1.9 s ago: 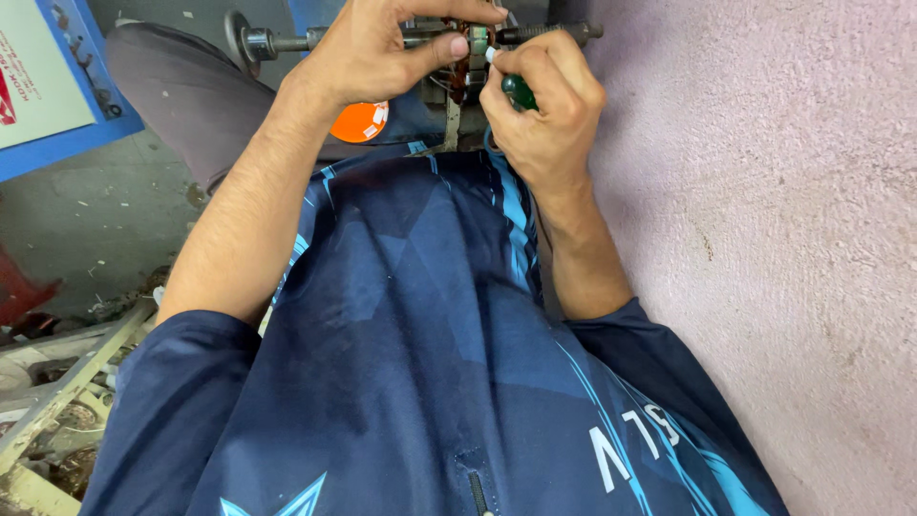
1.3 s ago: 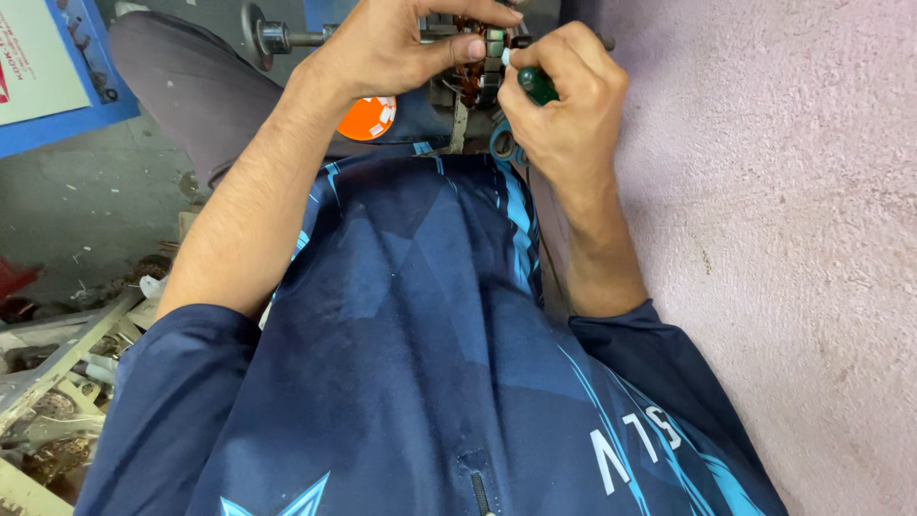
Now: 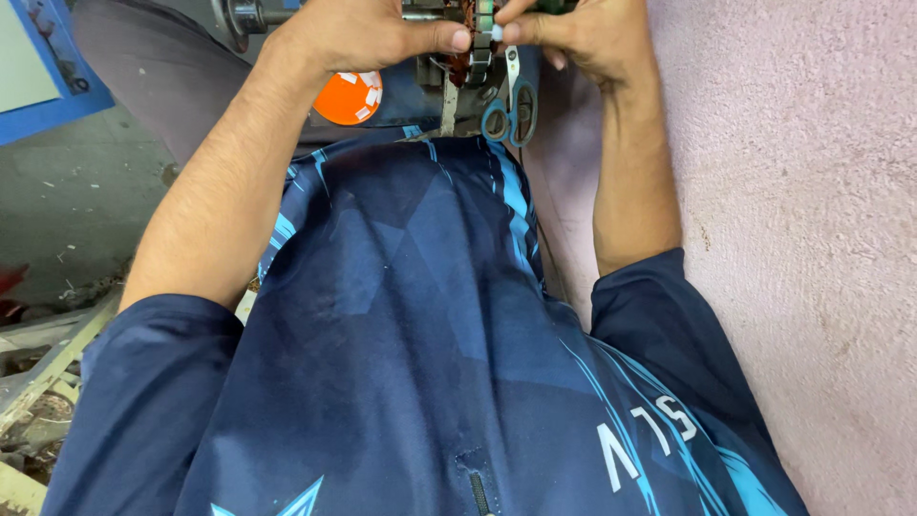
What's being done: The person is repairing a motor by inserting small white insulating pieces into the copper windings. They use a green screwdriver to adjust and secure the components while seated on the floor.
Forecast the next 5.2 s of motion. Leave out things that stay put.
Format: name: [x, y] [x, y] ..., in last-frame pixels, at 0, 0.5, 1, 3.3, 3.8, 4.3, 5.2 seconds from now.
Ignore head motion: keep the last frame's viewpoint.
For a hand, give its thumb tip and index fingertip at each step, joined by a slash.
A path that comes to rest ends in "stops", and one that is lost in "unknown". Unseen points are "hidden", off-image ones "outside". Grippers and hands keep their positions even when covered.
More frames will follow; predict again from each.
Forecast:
green-handled screwdriver: [553, 4] outside [536, 78] [591, 64] [638, 58] [689, 53] [580, 94]
left hand: [467, 45]/[459, 11] [461, 42]/[452, 8] [463, 12]/outside unknown
right hand: [507, 28]/[509, 11] [497, 28]/[510, 12] [537, 57]/outside [544, 35]/[639, 48] unknown

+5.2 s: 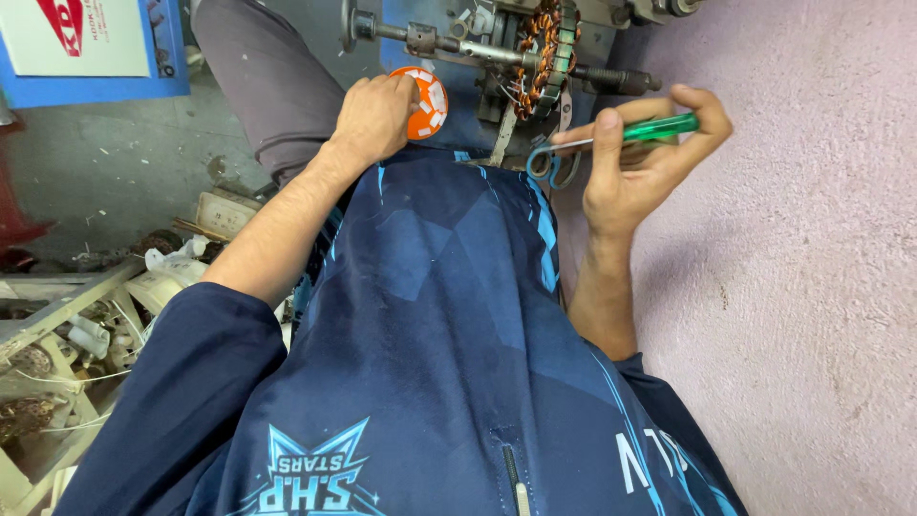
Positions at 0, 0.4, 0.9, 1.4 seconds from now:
green-handled screwdriver: [633, 133] [592, 150] [544, 170] [529, 180]
small white insulating piece: hidden hidden [496, 145] [495, 166]
left hand: [414, 105]/[409, 99] [459, 141]/[461, 146] [490, 150]/[484, 135] [491, 161]/[487, 151]
right hand: [607, 109]/[674, 93] [465, 149]/[474, 138] [502, 142]/[516, 136] [497, 157]/[510, 154]

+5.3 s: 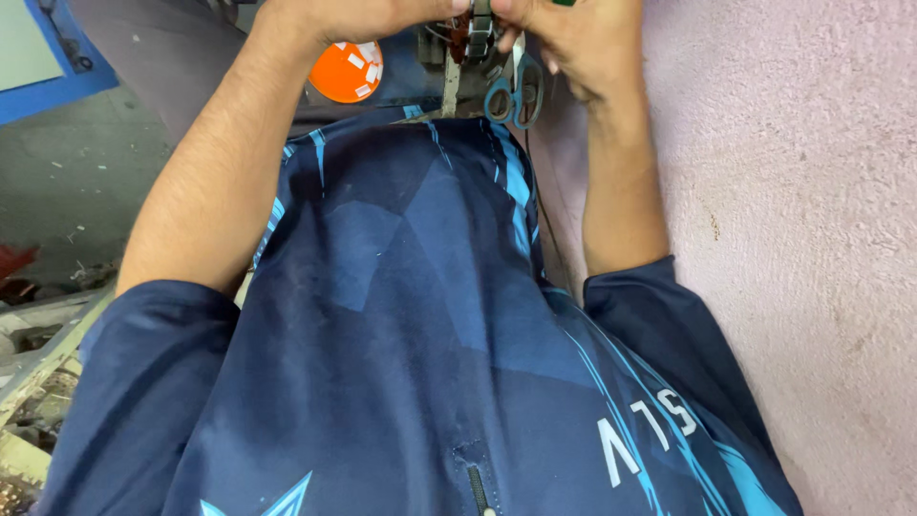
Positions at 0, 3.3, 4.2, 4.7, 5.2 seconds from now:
green-handled screwdriver: [563, 3] [671, 37] [511, 134] [501, 109] [493, 88]
motor stator with copper windings: [474, 20] [488, 1] [437, 36] stops
left hand: [461, 3]/[454, 10] [452, 6]/outside [373, 109]/[366, 95] [391, 110]/[384, 92] [407, 119]/[398, 99]
right hand: outside/[510, 9] [620, 10]/[733, 28] [478, 112]/[468, 97] [439, 69]/[443, 58] [443, 92]/[451, 77]

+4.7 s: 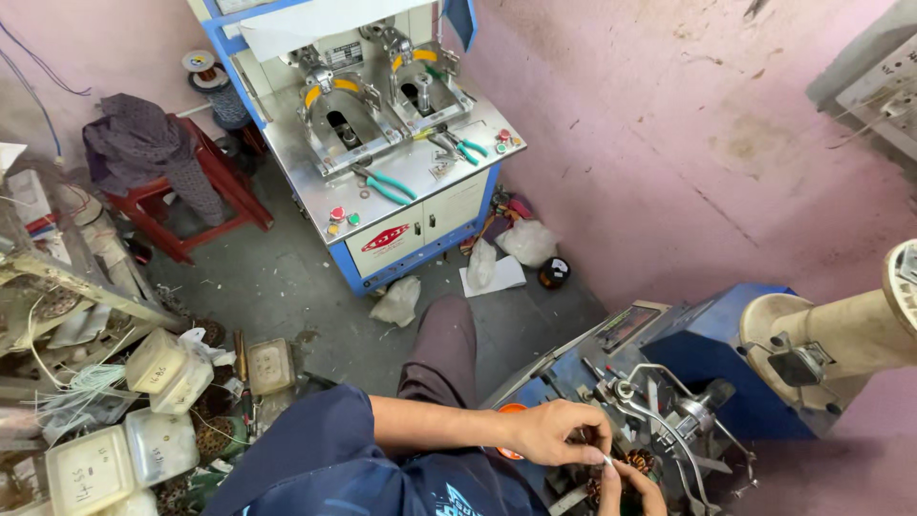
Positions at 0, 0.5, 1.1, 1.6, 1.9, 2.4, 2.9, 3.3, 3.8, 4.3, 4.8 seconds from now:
green-handled screwdriver: outside [635, 512] outside outside outside outside outside outside outside outside outside
small white insulating piece: [608, 460] [606, 471] [599, 494] [620, 487] [629, 505] [637, 505] [654, 497] [667, 492] stops
left hand: [598, 461]/[600, 449] [598, 473]/[604, 460] [508, 423]/[519, 418] [605, 485]/[612, 470] [623, 499]/[630, 492] [631, 508]/[642, 495] [641, 493]/[657, 482] [637, 473]/[687, 476] [644, 475]/[681, 475] stops
right hand: [608, 465]/[616, 463] [604, 478]/[615, 477] [604, 502]/[612, 496] [629, 495]/[641, 496] [634, 508]/[644, 510] [638, 512]/[649, 508] [657, 505]/[671, 507] [663, 497]/[677, 502] [666, 495]/[679, 498] [665, 496]/[676, 499] [661, 494]/[671, 506]

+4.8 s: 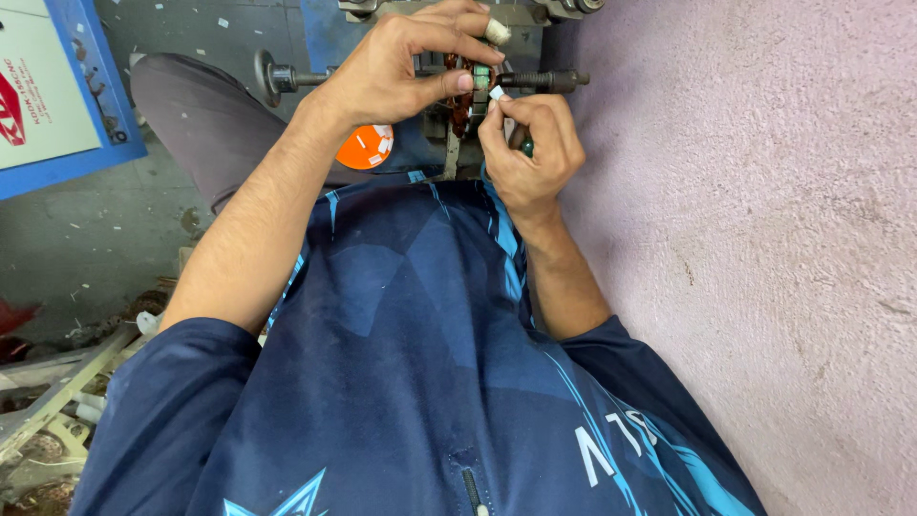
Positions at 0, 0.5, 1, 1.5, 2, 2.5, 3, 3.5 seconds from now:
green-handled screwdriver: [526, 146] [531, 129] [558, 77] [558, 76] [555, 68] [549, 69] [547, 82] [549, 63]
left hand: [472, 92]/[492, 56] [472, 88]/[492, 57] [472, 93]/[492, 58] [467, 105]/[494, 52] [460, 113]/[494, 55] [457, 106]/[484, 51] [463, 100]/[488, 45] [461, 98]/[487, 48]
right hand: [493, 101]/[505, 104] [494, 96]/[501, 90] [494, 95]/[501, 86] [493, 90]/[502, 75] [499, 93]/[500, 74] [490, 87]/[494, 73] [483, 87]/[496, 69] [492, 81]/[496, 66]

